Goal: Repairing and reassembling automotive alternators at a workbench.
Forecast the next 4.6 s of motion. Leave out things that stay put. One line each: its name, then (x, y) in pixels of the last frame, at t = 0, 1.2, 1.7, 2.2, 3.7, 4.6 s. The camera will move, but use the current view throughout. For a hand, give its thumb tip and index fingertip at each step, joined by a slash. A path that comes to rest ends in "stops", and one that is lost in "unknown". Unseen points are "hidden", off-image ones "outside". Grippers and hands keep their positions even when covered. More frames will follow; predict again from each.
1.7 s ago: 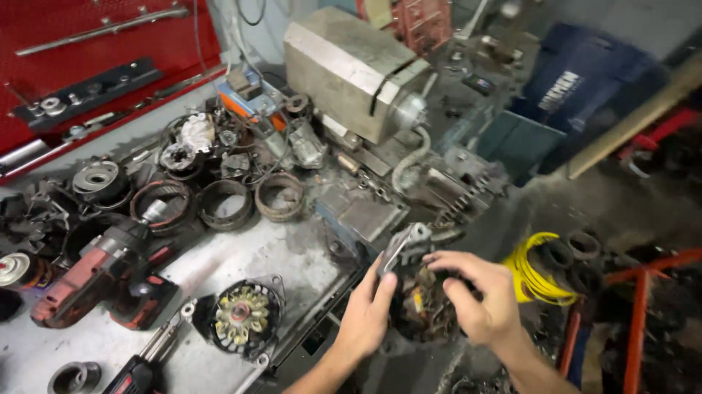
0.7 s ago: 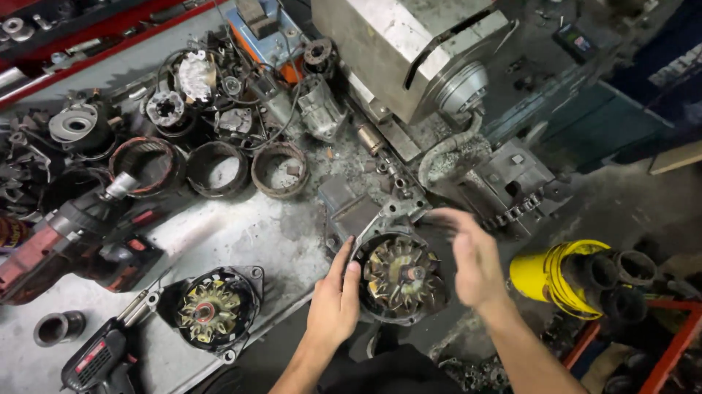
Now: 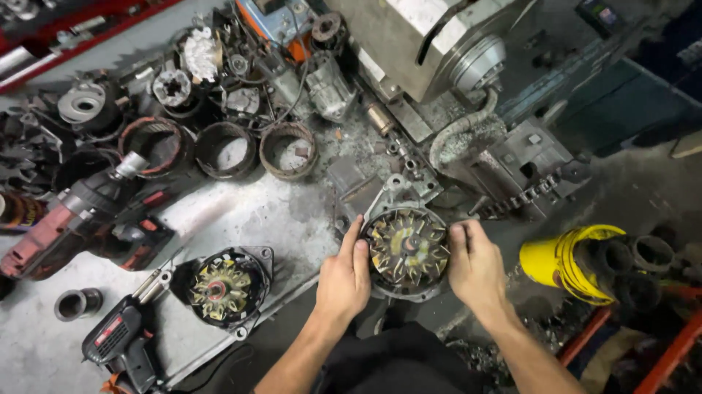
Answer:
silver alternator housing with rotor: (405, 247) (420, 249) (419, 254) (421, 248) (410, 259) (404, 264)
left hand: (362, 246)/(363, 218) (372, 239)/(377, 209) (368, 243)/(374, 213) (356, 242)/(359, 217) (367, 251)/(369, 226) (367, 237)/(379, 220)
right hand: (453, 228)/(447, 234) (465, 227)/(460, 240) (462, 233)/(459, 247) (460, 239)/(458, 247) (467, 261)/(452, 261) (453, 325)/(434, 304)

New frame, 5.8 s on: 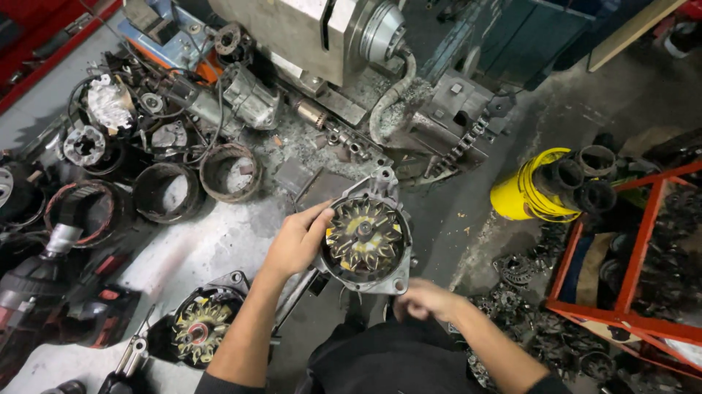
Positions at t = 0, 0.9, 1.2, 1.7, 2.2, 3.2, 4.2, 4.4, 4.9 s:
silver alternator housing with rotor: (366, 238) (363, 240) (365, 243) (365, 241) (369, 242) (367, 245) (371, 222) stops
steel vise handle: (401, 309) (439, 225) (397, 312) (430, 247) (432, 232) (417, 284) (380, 296) stops
right hand: (407, 291)/(401, 296) (435, 256)/(437, 246) (421, 306)/(415, 298) (446, 261)/(440, 258) (433, 264)/(429, 251) (418, 312)/(412, 299) (413, 210)/(408, 211) (416, 206)/(411, 207) (413, 193)/(419, 212)

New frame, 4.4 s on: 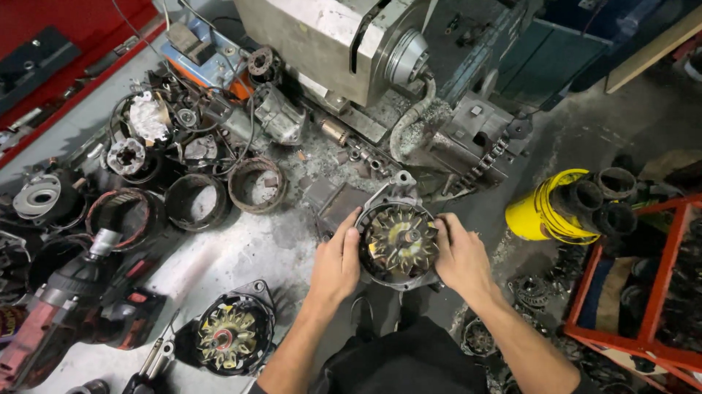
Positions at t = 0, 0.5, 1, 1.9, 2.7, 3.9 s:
left hand: (351, 232)/(363, 209) (352, 233)/(361, 209) (359, 229)/(368, 207) (357, 272)/(336, 246) (367, 264)/(347, 239) (365, 264)/(355, 235)
right hand: (439, 224)/(433, 224) (437, 211)/(442, 230) (446, 214)/(444, 231) (413, 211)/(415, 209) (433, 205)/(421, 192) (442, 221)/(425, 207)

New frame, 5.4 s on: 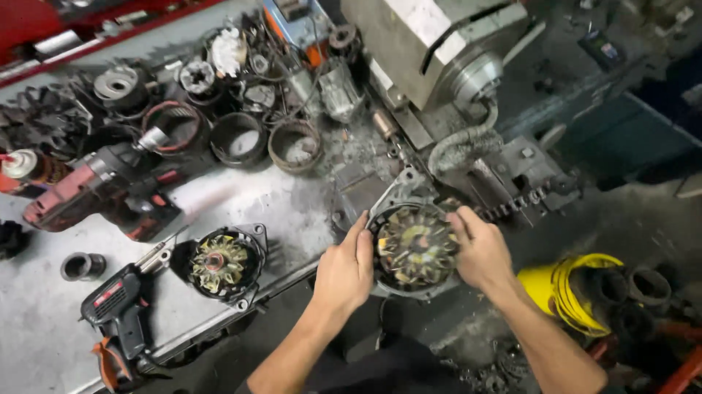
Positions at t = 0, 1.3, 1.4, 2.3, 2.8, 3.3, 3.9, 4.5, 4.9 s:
silver alternator housing with rotor: (416, 244) (413, 257) (410, 246) (415, 250) (411, 253) (414, 260) (415, 255) (416, 255) (394, 269)
left hand: (369, 241)/(371, 218) (364, 240)/(364, 222) (366, 228)/(368, 229) (365, 246)/(373, 222) (365, 249)/(372, 229) (368, 247)/(374, 228) (366, 248)/(375, 229) (376, 237)/(377, 226) (354, 268)/(363, 237)
right hand: (450, 225)/(447, 233) (444, 226)/(446, 238) (444, 223)/(442, 237) (453, 230)/(452, 239) (448, 240)/(448, 247) (450, 241)/(450, 249) (453, 244)/(455, 257) (455, 242)/(452, 251) (438, 255)/(439, 258)

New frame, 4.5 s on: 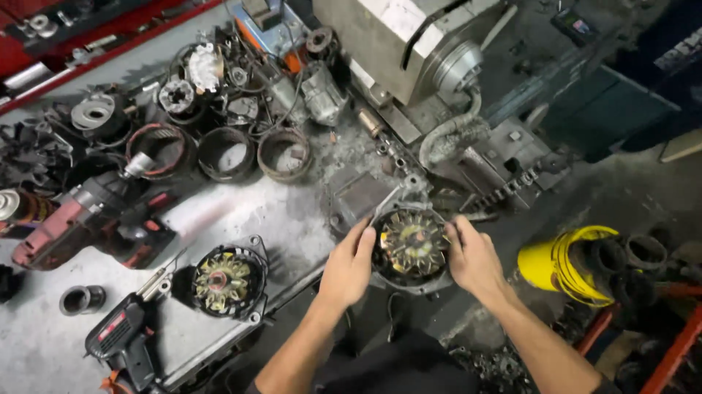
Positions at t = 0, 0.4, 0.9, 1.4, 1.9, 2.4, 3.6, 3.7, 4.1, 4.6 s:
silver alternator housing with rotor: (412, 245) (393, 261) (326, 295) (322, 301) (329, 308) (368, 324) (406, 253) (405, 252) (406, 251) (412, 247)
left hand: (372, 232)/(372, 221) (353, 265)/(359, 233) (304, 312)/(344, 294) (306, 332)/(344, 312) (288, 329)/(329, 307) (273, 343)/(338, 298) (377, 266)/(361, 242) (375, 265)/(360, 240) (371, 262)/(360, 241) (377, 260)/(365, 237)
right hand: (449, 229)/(447, 238) (435, 243)/(435, 246) (404, 280)/(387, 273) (393, 314)/(375, 298) (381, 329)/(376, 307) (411, 297)/(389, 294) (436, 225)/(425, 217) (435, 224)/(424, 215) (435, 222)/(429, 215) (444, 223)/(438, 216)

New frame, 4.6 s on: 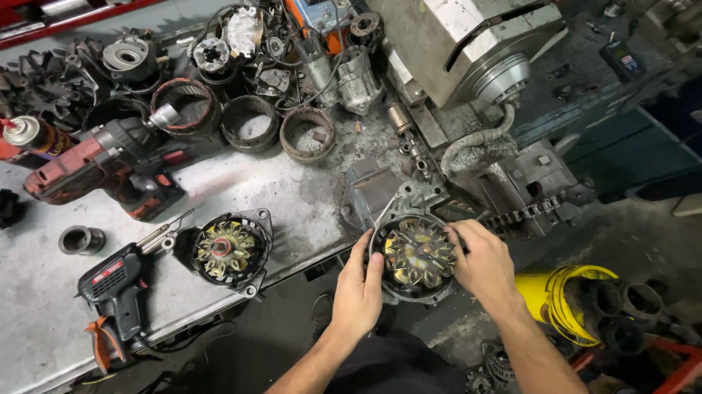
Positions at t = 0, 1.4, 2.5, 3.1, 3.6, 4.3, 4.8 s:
silver alternator housing with rotor: (416, 254) (424, 255) (420, 254) (419, 247) (418, 242) (400, 236) (399, 246)
left hand: (378, 259)/(370, 234) (380, 263)/(372, 234) (355, 274)/(347, 261) (353, 280)/(370, 256) (343, 248)/(339, 229) (358, 231)/(363, 210) (361, 231)/(367, 211)
right hand: (452, 236)/(448, 229) (465, 238)/(461, 239) (465, 230)/(458, 234) unknown

